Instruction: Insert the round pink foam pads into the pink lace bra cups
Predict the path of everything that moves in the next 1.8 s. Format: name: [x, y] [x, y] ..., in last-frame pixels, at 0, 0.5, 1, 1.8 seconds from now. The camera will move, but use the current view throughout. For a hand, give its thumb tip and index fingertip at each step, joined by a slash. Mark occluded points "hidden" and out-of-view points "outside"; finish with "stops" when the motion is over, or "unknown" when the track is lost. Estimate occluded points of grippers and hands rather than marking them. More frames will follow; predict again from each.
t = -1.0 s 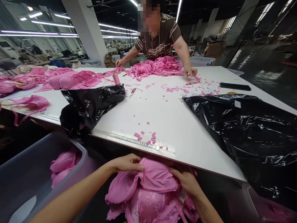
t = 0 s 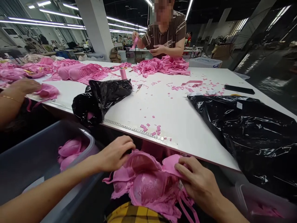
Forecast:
pink lace bra: [143, 166] [145, 180] [142, 184] [149, 184]
left hand: [129, 155]/[135, 153] [112, 193]/[123, 192] unknown
right hand: [186, 172]/[174, 169] [164, 205]/[154, 203] [176, 215]/[178, 214] [200, 180]/[196, 179]

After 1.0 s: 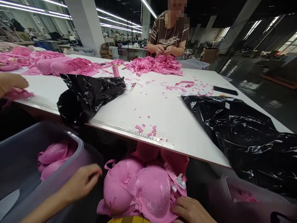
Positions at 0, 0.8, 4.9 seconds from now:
pink lace bra: [137, 188] [147, 186] [147, 186]
right hand: [174, 219]/[175, 217] [194, 179]/[191, 178] unknown

